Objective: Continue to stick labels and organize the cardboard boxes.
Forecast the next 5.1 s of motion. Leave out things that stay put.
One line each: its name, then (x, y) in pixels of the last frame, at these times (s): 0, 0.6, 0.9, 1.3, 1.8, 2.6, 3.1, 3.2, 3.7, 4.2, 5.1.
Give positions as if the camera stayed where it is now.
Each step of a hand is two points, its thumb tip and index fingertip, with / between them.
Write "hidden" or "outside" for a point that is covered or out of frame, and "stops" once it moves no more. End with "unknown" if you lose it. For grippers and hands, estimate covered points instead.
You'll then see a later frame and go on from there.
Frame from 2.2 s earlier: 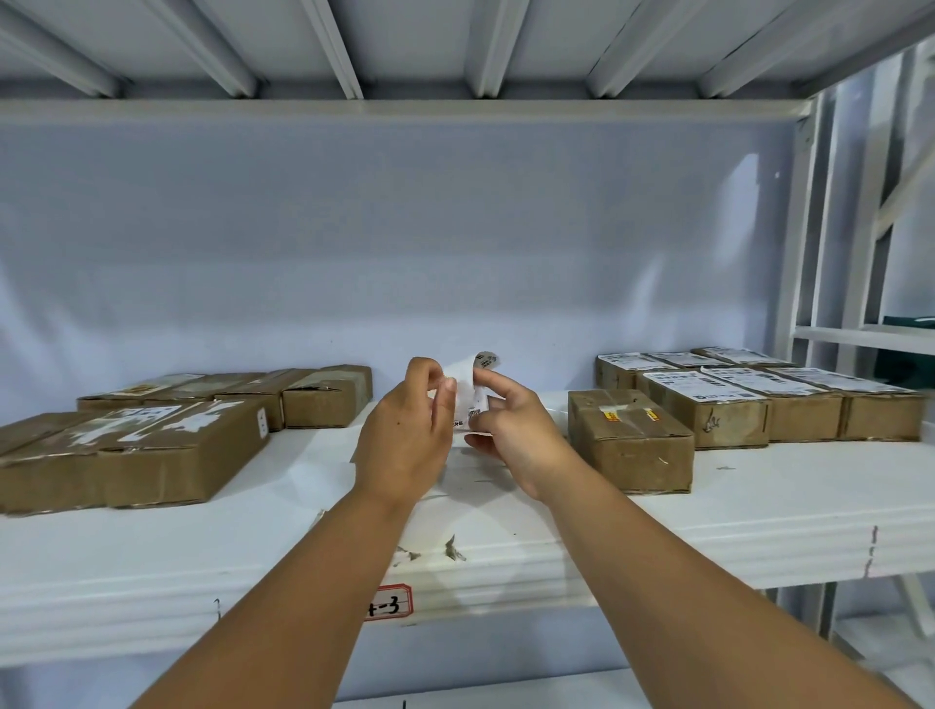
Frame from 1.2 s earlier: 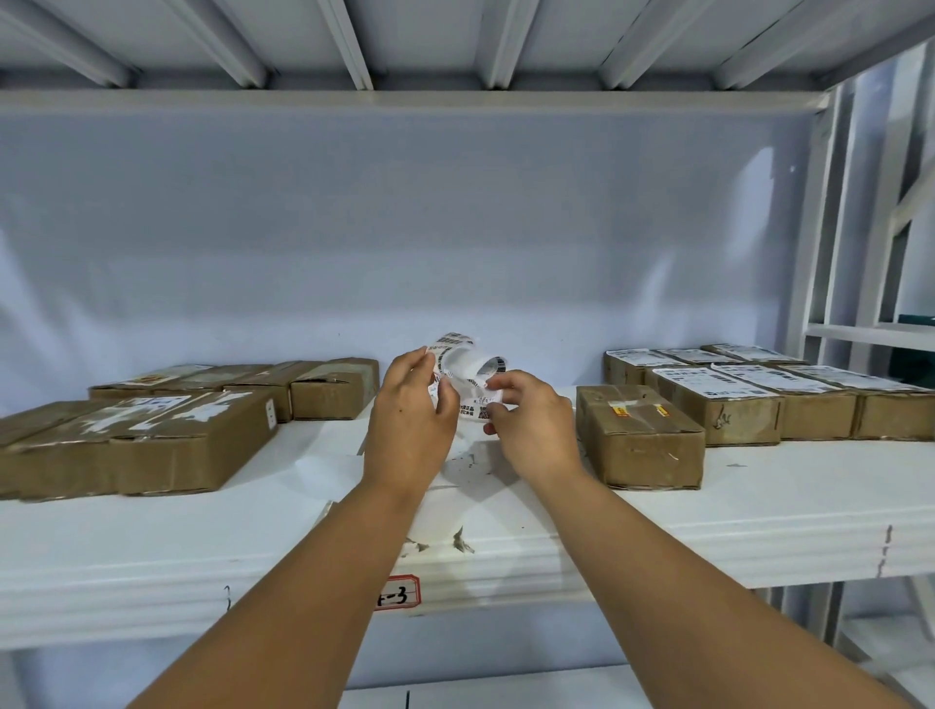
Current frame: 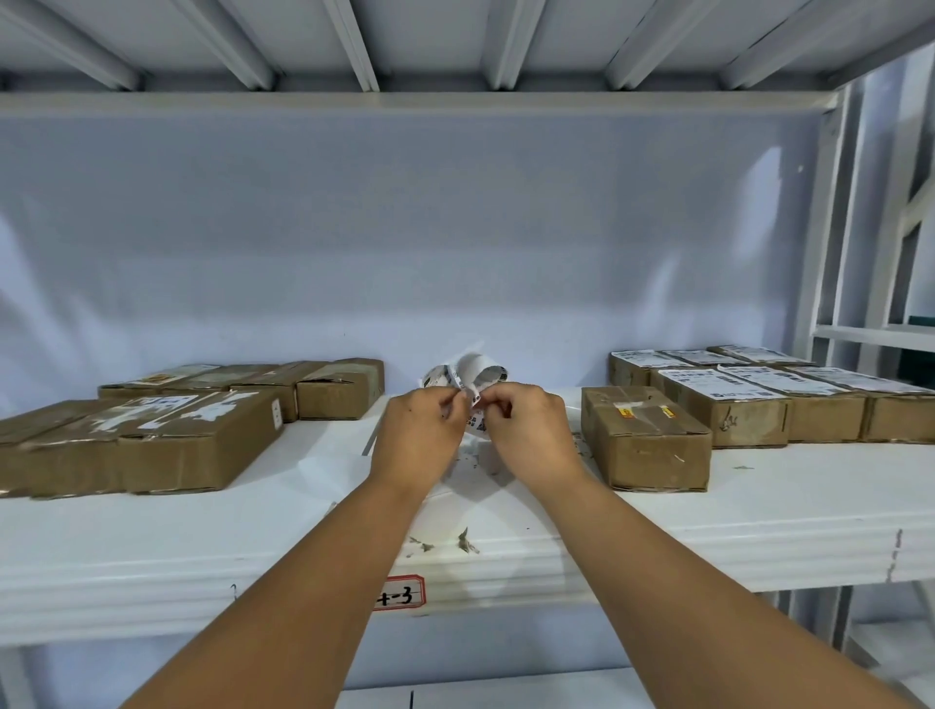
white printed shipping label: (447, 379) (426, 362) (403, 355) (389, 328) (436, 340) (509, 346) (504, 353) (505, 352) (540, 334) (507, 336) (471, 369)
white printed shipping label: (482, 383) (470, 379) (473, 377) (485, 380) (471, 431) stops
white label backing sheet: hidden hidden hidden hidden hidden hidden (447, 374) (446, 370) (407, 358) (398, 409) (336, 477)
left hand: (457, 390)/(463, 418) (419, 386)/(436, 374) (385, 379)/(407, 364) (405, 352)/(377, 329) (437, 375)/(424, 354) (481, 387)/(458, 323) (429, 371)/(427, 389) (420, 369)/(422, 387) (378, 404)/(377, 394) (368, 396)/(340, 384) (455, 380)/(482, 385)
right hand: (497, 403)/(471, 397) (515, 408)/(482, 401) (532, 399)/(510, 390) (513, 408)/(492, 348) (473, 389)/(480, 352) (486, 380)/(485, 381) (467, 395)/(474, 400) (474, 389)/(489, 394) (554, 367)/(558, 366) (521, 376)/(518, 365) (483, 405)/(475, 393)

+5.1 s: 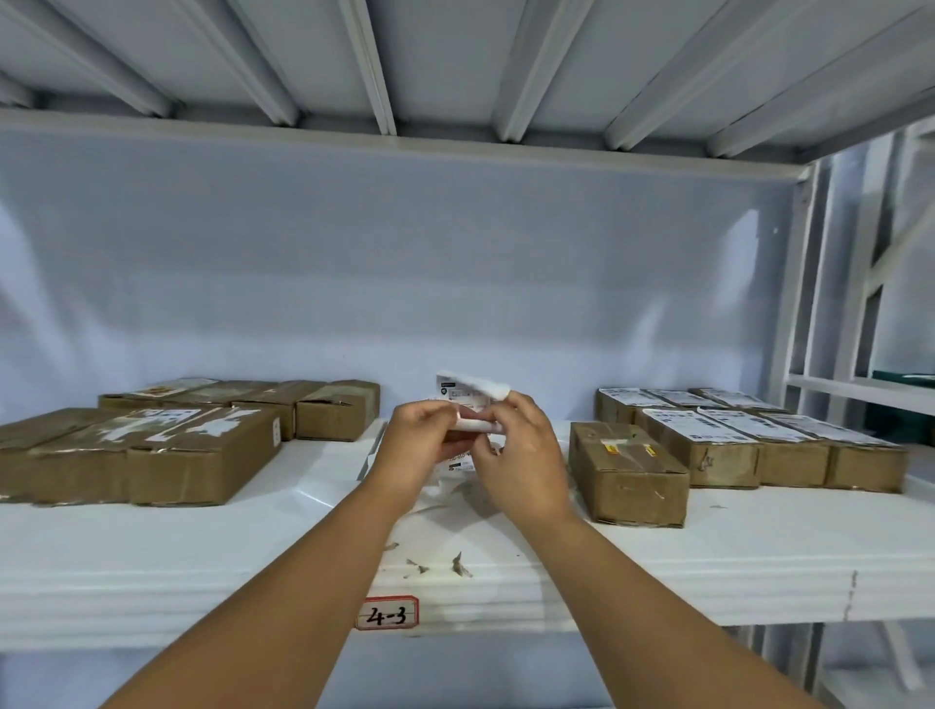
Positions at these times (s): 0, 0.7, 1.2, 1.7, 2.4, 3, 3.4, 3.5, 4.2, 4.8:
white printed shipping label: (470, 401) (615, 388) (625, 401) (632, 417) (638, 426) (637, 426) (637, 428) (636, 428) (631, 426) (624, 432)
left hand: (455, 410)/(480, 416) (609, 430)/(620, 372) (601, 433)/(626, 417) (594, 449)/(635, 431) (612, 455)/(639, 427) (623, 456)/(665, 424) (630, 457)/(662, 426) (628, 458)/(655, 427) (622, 454)/(638, 417) (623, 456)/(645, 455)
right hand: (480, 435)/(473, 423) (643, 413)/(625, 376) (651, 433)/(640, 387) (679, 397)/(646, 420) (653, 431)/(649, 448) (652, 444)/(634, 439) (674, 460)/(647, 445) (671, 460)/(648, 448) (669, 461)/(635, 421) (661, 451)/(634, 425)

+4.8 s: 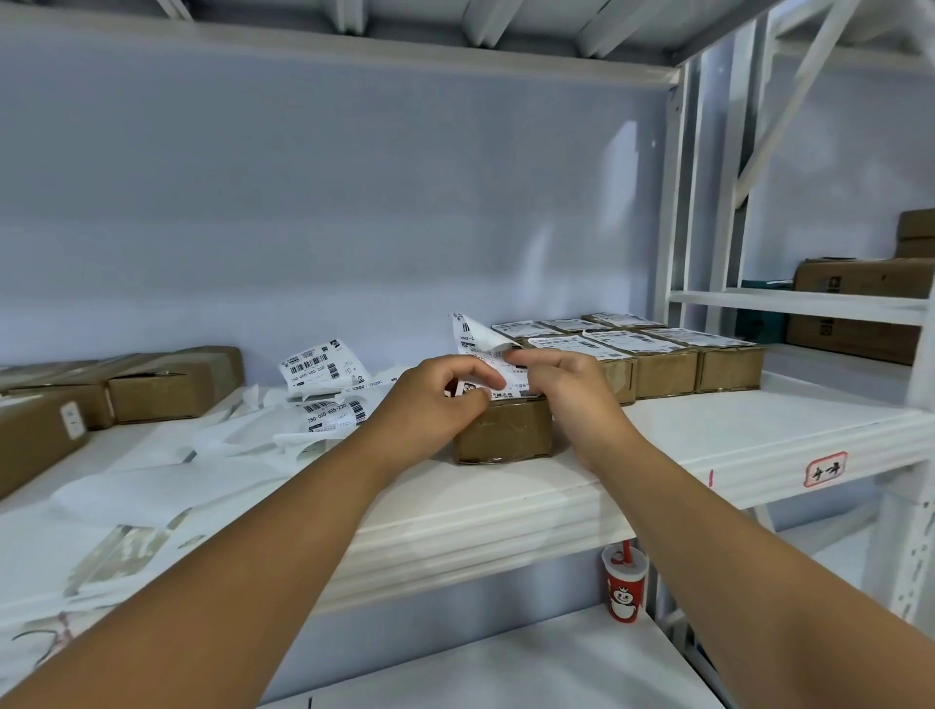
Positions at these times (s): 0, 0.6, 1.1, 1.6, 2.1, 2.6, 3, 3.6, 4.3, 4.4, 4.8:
white printed shipping label: (488, 363) (488, 365) (490, 365) (492, 370) (490, 367) (495, 369) (511, 377) (507, 385) (503, 395) (504, 396) (497, 396)
left hand: (486, 389)/(509, 384) (487, 381)/(499, 350) (487, 387)/(484, 398) (484, 376)/(473, 401) (474, 378)/(500, 381) (481, 391)/(514, 389) (527, 402)/(530, 373) (519, 402)/(514, 370) (500, 421)/(513, 378) (504, 423)/(518, 374) (495, 424)/(513, 382)
right hand: (529, 379)/(499, 353) (529, 383)/(496, 356) (533, 383)/(497, 356) (519, 372)/(491, 363) (519, 384)/(503, 383) (516, 377)/(512, 345) (517, 381)/(537, 372) (524, 385)/(502, 369) (521, 380)/(495, 358) (517, 381)/(488, 364) (514, 405)/(492, 377)

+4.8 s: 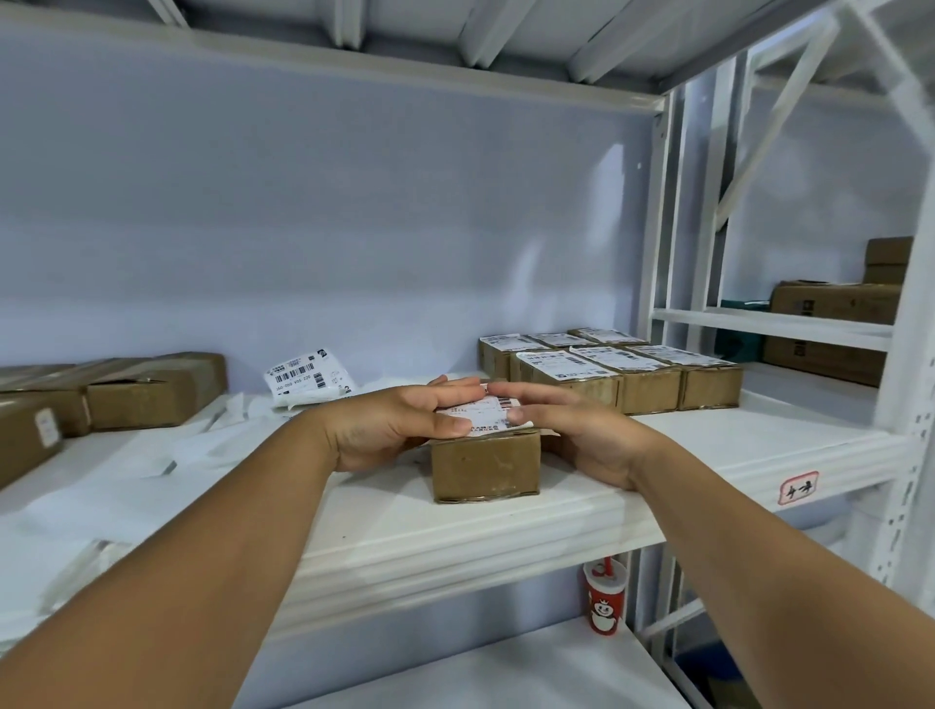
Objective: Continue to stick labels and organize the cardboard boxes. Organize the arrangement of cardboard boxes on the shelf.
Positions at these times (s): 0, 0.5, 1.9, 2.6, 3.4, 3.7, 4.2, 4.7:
small cardboard box with yellow-marked tape: (485, 452) (484, 452) (485, 447) (492, 420) (499, 405) stops
white printed shipping label: (484, 412) (484, 414) (484, 410) (490, 390) (500, 384) stops
left hand: (481, 441)/(500, 399) (475, 437)/(502, 396) (493, 413)/(483, 381) (415, 410)/(440, 394) (440, 427)/(420, 430) (441, 432)/(419, 407) (438, 435)/(429, 391) (372, 415)/(396, 400)
right hand: (501, 422)/(480, 393) (502, 443)/(479, 389) (492, 407)/(484, 378) (497, 394)/(498, 390) (463, 429)/(521, 382) (468, 429)/(525, 380) stops

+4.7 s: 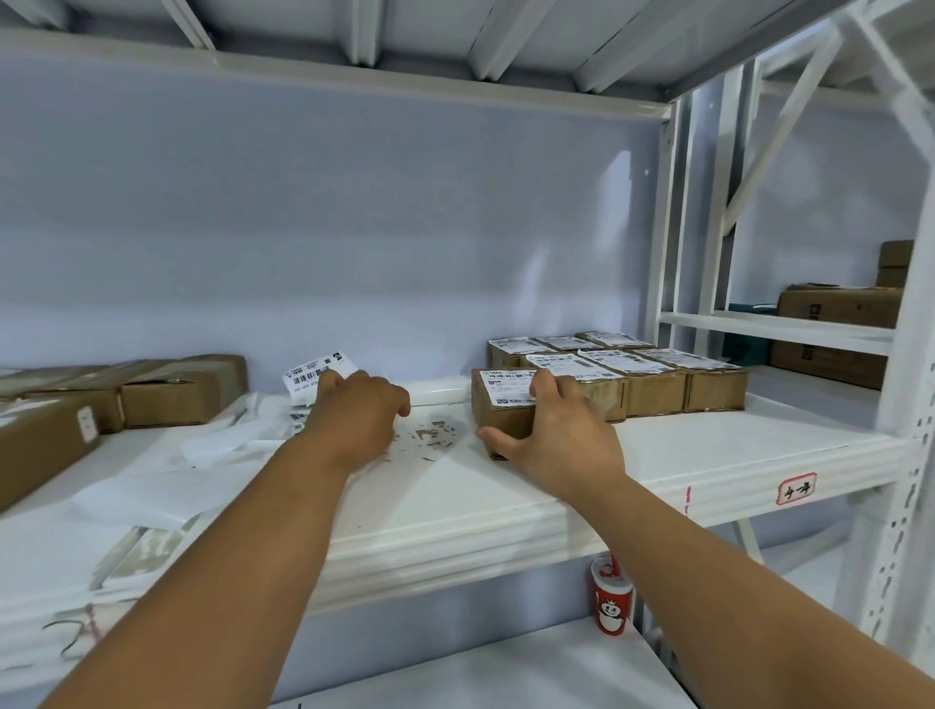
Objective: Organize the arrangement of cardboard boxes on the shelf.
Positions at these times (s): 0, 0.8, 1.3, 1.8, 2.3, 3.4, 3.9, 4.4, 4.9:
small cardboard box with yellow-marked tape: (507, 408) (500, 398) (501, 400) (498, 401) (494, 402) (501, 402) (495, 403) (494, 402) (470, 387)
white printed shipping label: (508, 386) (502, 380) (502, 380) (499, 382) (497, 382) (504, 381) (499, 382) (495, 381) (472, 367)
white label backing sheet: (435, 390) (448, 382) (454, 378) (302, 338) (194, 447) stops
white label backing sheet: hidden hidden hidden hidden hidden (370, 283) (227, 397) (235, 401) (235, 401)
left hand: (386, 415)/(409, 400) (431, 402)/(439, 377) (433, 389)/(432, 378) (252, 357)/(262, 339) (376, 347)/(382, 343) (343, 353)/(337, 313) (307, 379)/(296, 380) (460, 383)/(453, 380) (435, 385)/(440, 371)
right hand: (481, 424)/(531, 382) (475, 422)/(508, 383) (476, 423)/(507, 385) (478, 422)/(507, 384) (476, 423)/(505, 382) (481, 422)/(509, 382) (477, 423)/(507, 380) (475, 425)/(504, 381) (451, 403)/(482, 379)

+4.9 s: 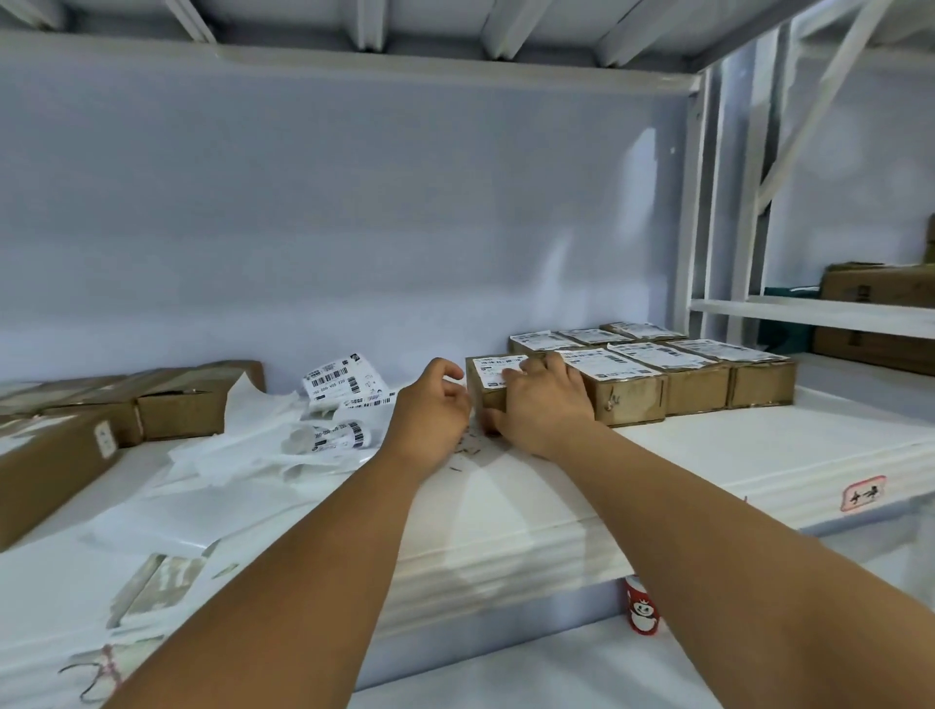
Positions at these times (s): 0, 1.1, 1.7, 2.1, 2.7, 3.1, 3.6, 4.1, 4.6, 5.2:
small cardboard box with yellow-marked tape: (497, 389) (495, 355) (494, 364) stops
white printed shipping label: (498, 368) (500, 343) (494, 347) stops
white printed shipping label: (336, 437) (336, 437) (334, 432) (319, 423) (276, 392) (310, 376) (325, 384) (318, 400) (332, 381) (339, 374)
left hand: (459, 389)/(464, 373) (422, 377)/(434, 354) (322, 431)/(354, 393) (311, 409)/(331, 400) (290, 377)/(289, 360) (327, 391)/(319, 337) (283, 361)/(283, 333) (284, 382)/(280, 335) (114, 377)/(122, 351) (219, 396)/(185, 383)
right hand: (476, 406)/(507, 379) (473, 378)/(456, 361) (398, 432)/(366, 415) (381, 433)/(359, 415) (336, 379)/(333, 408) (297, 408)/(346, 360) (398, 389)/(381, 405) (407, 364)/(385, 390) (396, 390)/(381, 375) (411, 383)/(397, 384)

